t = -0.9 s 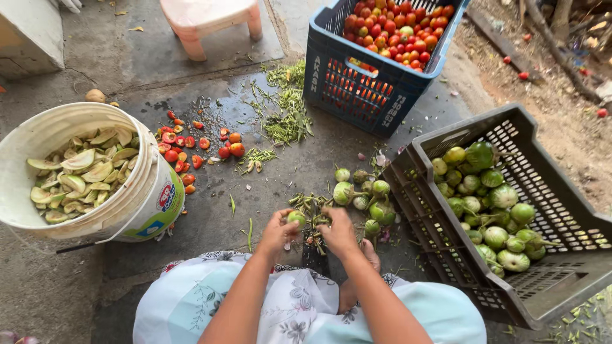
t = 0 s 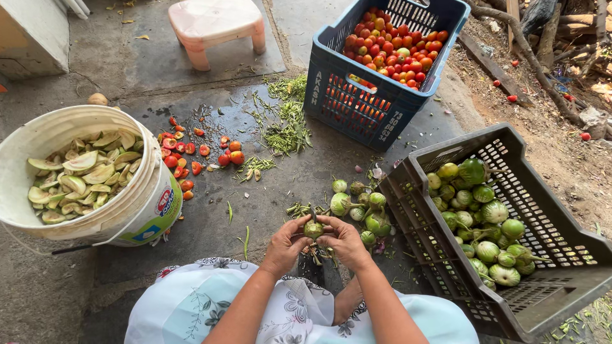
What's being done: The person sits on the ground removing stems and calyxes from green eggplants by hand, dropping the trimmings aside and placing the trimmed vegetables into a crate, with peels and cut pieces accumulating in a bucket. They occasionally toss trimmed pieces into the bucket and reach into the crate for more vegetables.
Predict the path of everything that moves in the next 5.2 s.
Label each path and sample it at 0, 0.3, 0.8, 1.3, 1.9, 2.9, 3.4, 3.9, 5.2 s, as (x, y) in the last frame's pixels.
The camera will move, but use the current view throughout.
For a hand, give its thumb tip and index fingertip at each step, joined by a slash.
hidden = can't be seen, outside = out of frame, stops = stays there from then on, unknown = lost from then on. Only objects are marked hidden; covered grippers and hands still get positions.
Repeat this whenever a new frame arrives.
small round green eggplant: (314, 229) (311, 231) (310, 228) (308, 232) (307, 238) (323, 225) (319, 234) (309, 227) (295, 220)
green eggplant half with pale cut face: hidden hidden hidden hidden hidden (291, 220) (280, 226) (275, 228) (275, 228)
left hand: (309, 241)/(310, 218) (308, 240)/(307, 220) (307, 239)/(306, 218) (307, 234)/(308, 225) (302, 227)/(305, 241) (289, 212)/(294, 205) (282, 222)/(274, 211) (306, 233)/(305, 216) (295, 225)/(295, 215)
right hand: (319, 241)/(316, 218) (318, 239)/(315, 223) (316, 237)/(313, 219) (312, 235)/(310, 225) (311, 230)/(306, 241) (331, 224)/(326, 216) (318, 240)/(320, 226) (315, 234)/(312, 223) (305, 229)/(303, 223)

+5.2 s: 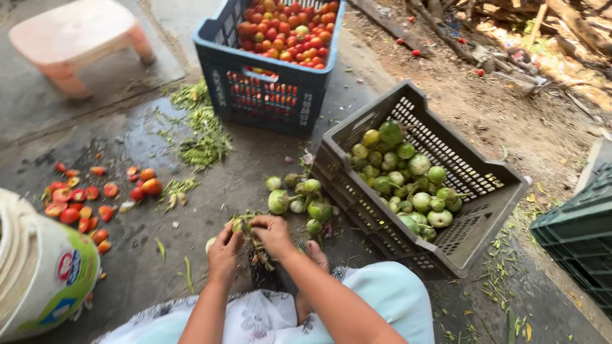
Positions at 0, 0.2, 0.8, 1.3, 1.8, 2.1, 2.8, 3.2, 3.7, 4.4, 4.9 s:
small round green eggplant: (240, 226) (245, 237) (250, 234) (253, 230) (257, 240) (259, 229) (263, 241) (259, 230) (260, 234) (262, 229) (263, 228)
left hand: (241, 231)/(239, 221) (243, 239)/(241, 229) (247, 244)/(244, 229) (250, 237)/(249, 224) (255, 242)/(253, 233) (256, 238)/(252, 224) (255, 237)/(259, 238) (255, 232)/(255, 226) (256, 240)/(254, 231) (253, 237)/(251, 228) (252, 233)/(252, 229)
right hand: (253, 232)/(249, 226) (255, 242)/(251, 235) (259, 238)/(253, 230) (262, 235)/(256, 229) (262, 242)/(260, 237) (262, 237)/(260, 226) (264, 236)/(262, 233) (262, 232)/(260, 226) (263, 238)/(261, 230) (263, 232)/(260, 226) (263, 229)/(260, 226)

